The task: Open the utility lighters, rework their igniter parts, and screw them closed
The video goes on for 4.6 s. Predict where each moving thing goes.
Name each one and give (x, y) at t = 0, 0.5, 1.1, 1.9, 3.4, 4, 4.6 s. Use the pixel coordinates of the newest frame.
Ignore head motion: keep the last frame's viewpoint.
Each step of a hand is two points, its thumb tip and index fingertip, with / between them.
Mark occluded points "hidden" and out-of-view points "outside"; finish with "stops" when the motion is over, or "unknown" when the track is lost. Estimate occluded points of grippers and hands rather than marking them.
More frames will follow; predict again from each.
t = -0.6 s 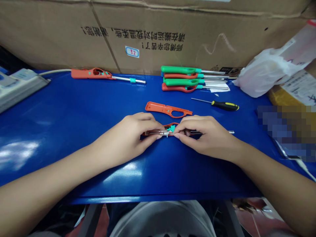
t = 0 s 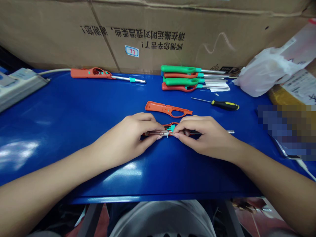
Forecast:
right hand: (176, 134)/(175, 139) (175, 132)/(174, 136) (176, 131)/(176, 135) (176, 131)/(175, 136) (176, 128)/(176, 132) (174, 129)/(174, 133) (176, 125)/(175, 132)

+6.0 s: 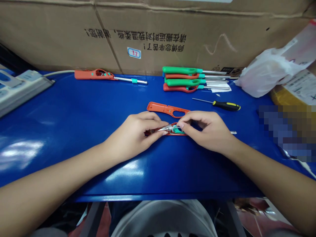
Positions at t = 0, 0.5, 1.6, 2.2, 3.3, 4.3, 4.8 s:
left hand: (166, 132)/(172, 128) (167, 139)/(168, 122) (165, 141)/(173, 131) (163, 134)/(172, 126) (161, 133)/(174, 129) (163, 134)/(175, 135) (166, 138)/(173, 135)
right hand: (180, 125)/(178, 128) (177, 132)/(172, 130) (174, 137)/(170, 137) (176, 133)/(176, 132) (176, 128)/(176, 129) (186, 131)/(182, 127) (188, 131)/(182, 127)

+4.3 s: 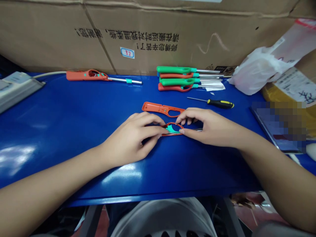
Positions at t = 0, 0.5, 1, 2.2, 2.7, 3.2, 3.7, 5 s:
orange utility lighter body with metal nozzle: (172, 130) (172, 130) (173, 130) (170, 131) (170, 131) (173, 131) (172, 131) (171, 124)
orange lighter casing half: (164, 109) (164, 109) (164, 109) (162, 113) (164, 119) (165, 129) (164, 130) (166, 122)
left hand: (159, 134)/(170, 134) (161, 138)/(168, 135) (160, 137)/(167, 133) (151, 114)/(152, 109) (160, 126)/(160, 120) (158, 136)/(161, 127) (155, 137)/(159, 128) (158, 129)/(157, 126)
right hand: (182, 130)/(177, 126) (183, 130)/(177, 126) (189, 129)/(189, 132) (182, 114)/(187, 114) (192, 118)/(192, 118) (189, 132)/(190, 132) (189, 133)/(189, 133) (183, 125)/(184, 122)

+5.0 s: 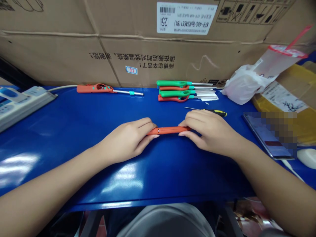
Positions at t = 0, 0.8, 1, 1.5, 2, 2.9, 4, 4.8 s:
left hand: (157, 136)/(157, 133) (159, 138)/(162, 134) (162, 138)/(166, 132) (159, 126)/(159, 127) (159, 140)/(167, 132) (161, 141)/(165, 136) (158, 136)/(160, 127) (161, 143)/(169, 135)
right hand: (180, 133)/(181, 129) (176, 136)/(176, 132) (176, 133)/(177, 132) (175, 135)/(171, 124) (174, 139)/(167, 124) (176, 137)/(174, 137) (183, 129)/(176, 122) (175, 139)/(168, 133)

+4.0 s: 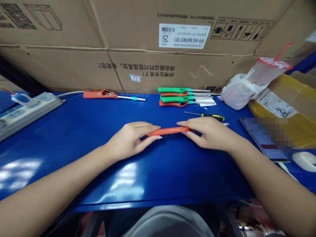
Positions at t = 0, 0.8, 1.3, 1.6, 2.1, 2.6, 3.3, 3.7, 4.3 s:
orange utility lighter body with metal nozzle: (173, 130) (172, 137) (174, 128) (173, 131) (177, 137) (178, 138) (178, 138) (179, 139) (186, 146)
orange lighter casing half: (169, 130) (170, 137) (169, 129) (169, 130) (173, 137) (173, 138) (173, 138) (174, 138) (180, 146)
black and yellow screwdriver: (211, 117) (211, 117) (211, 117) (211, 117) (211, 117) (208, 113) (232, 89) (228, 91) (217, 98)
left hand: (160, 139)/(162, 130) (163, 145)/(170, 137) (160, 129)/(162, 124) (161, 134)/(163, 126) (162, 144)/(167, 132) (162, 142)/(165, 135) (163, 143)/(165, 135) (164, 145)/(166, 137) (171, 158)/(173, 141)
right hand: (183, 132)/(176, 126) (176, 142)/(169, 136) (183, 130)/(179, 120) (182, 134)/(179, 130) (182, 145)/(176, 123) (206, 116)/(208, 116) (219, 87)/(225, 91) (217, 89)/(222, 93) (221, 84)/(218, 94)

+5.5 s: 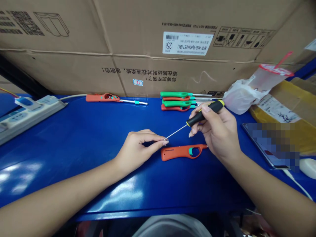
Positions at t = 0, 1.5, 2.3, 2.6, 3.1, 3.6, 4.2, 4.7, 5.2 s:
orange utility lighter body with metal nozzle: (188, 152) (189, 151) (186, 151) (185, 151) (187, 151) (186, 151) (176, 155) (186, 150) (184, 153)
orange lighter casing half: (183, 152) (185, 151) (183, 152) (182, 152) (184, 152) (183, 152) (174, 155) (184, 151) (181, 153)
black and yellow screwdriver: (198, 117) (202, 126) (192, 133) (186, 133) (189, 135) (193, 139) (189, 143) (187, 133) (190, 138)
left hand: (167, 142)/(169, 142) (174, 163)/(175, 150) stops
right hand: (200, 105)/(198, 113) (196, 121)/(193, 125) (177, 138)/(178, 130) (185, 141)/(179, 106) (182, 141)/(176, 115) (184, 143)/(180, 117) (178, 152)/(178, 133) (185, 139)/(174, 114) (183, 145)/(179, 127)

